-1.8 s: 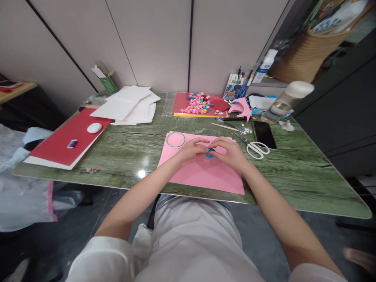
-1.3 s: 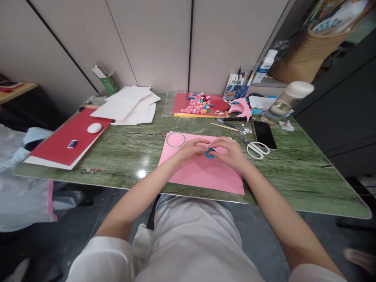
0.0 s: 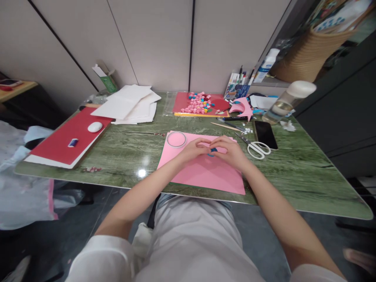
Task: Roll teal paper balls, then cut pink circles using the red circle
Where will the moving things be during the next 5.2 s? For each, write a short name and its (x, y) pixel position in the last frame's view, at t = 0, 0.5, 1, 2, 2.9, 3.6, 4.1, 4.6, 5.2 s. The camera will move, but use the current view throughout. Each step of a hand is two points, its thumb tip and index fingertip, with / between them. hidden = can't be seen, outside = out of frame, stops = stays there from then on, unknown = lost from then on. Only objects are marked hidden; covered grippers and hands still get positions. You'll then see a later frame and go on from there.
teal rolled paper: (213, 151) (212, 152) (211, 155) (210, 159) (210, 159) (213, 153) (210, 161) (213, 151) (211, 156)
left hand: (211, 152)/(211, 143) (212, 152)/(211, 143) (212, 156)/(212, 147) (211, 159)/(213, 149) (213, 158)/(213, 148) (212, 154)/(213, 146) (211, 162)/(213, 152) (213, 152)/(214, 144) (211, 156)/(213, 147)
right hand: (211, 153)/(209, 150) (212, 154)/(210, 150) (213, 156)/(209, 154) (211, 160)/(207, 156) (213, 158)/(209, 155) (213, 156)/(212, 152) (213, 161)/(209, 158) (214, 153)/(212, 149) (213, 157)/(209, 154)

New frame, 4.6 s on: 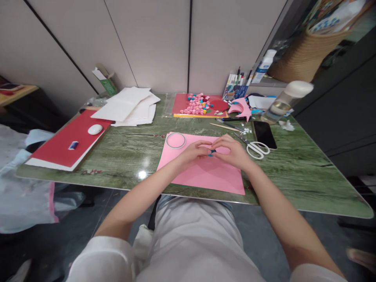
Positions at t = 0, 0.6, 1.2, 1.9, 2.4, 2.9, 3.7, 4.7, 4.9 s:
teal rolled paper: (212, 152) (210, 156) (213, 152) (211, 159) (214, 153) (210, 159) (212, 152) (211, 156) (211, 156)
left hand: (212, 153)/(213, 145) (210, 157)/(212, 147) (212, 154)/(211, 146) (211, 159)/(212, 150) (213, 156)/(212, 146) (209, 161)/(211, 150) (211, 154)/(210, 145) (210, 158)/(210, 147) (210, 158)/(210, 148)
right hand: (213, 153)/(211, 150) (212, 157)/(208, 154) (213, 155)/(210, 152) (213, 159)/(209, 157) (215, 155)/(211, 152) (213, 159)/(207, 157) (213, 154)/(209, 151) (214, 157)/(208, 154) (215, 158)/(208, 155)

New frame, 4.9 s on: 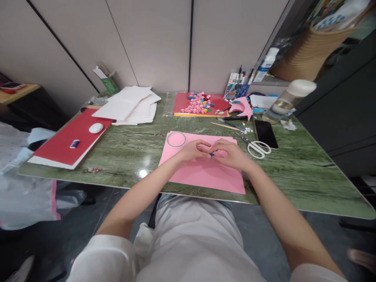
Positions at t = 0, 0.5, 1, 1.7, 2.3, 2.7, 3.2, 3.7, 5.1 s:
teal rolled paper: (211, 155) (210, 155) (209, 154) (210, 152) (209, 149) (209, 149) (209, 148) (208, 145) (209, 150)
left hand: (211, 157)/(211, 147) (210, 159)/(211, 147) (209, 157)/(211, 143) (210, 154)/(209, 142) (209, 152)/(208, 141) (209, 152)/(209, 142) (210, 151)/(209, 141) (208, 146)/(206, 138) (209, 153)/(211, 140)
right hand: (216, 157)/(209, 154) (218, 155)/(211, 155) (216, 156)/(212, 154) (215, 154)/(211, 152) (214, 150)/(211, 150) (215, 151)/(213, 151) (215, 150)/(214, 151) (217, 144)/(216, 145) (214, 154)/(213, 151)

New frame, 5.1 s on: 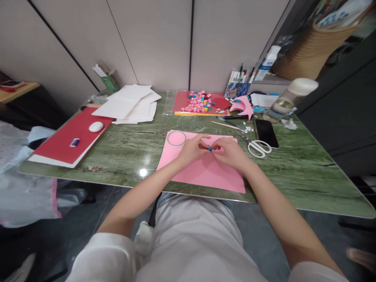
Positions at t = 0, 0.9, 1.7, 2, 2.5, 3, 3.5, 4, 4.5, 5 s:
teal rolled paper: (210, 149) (210, 152) (211, 148) (212, 147) (211, 147) (214, 143) (214, 145) (214, 145) (212, 144) (212, 142)

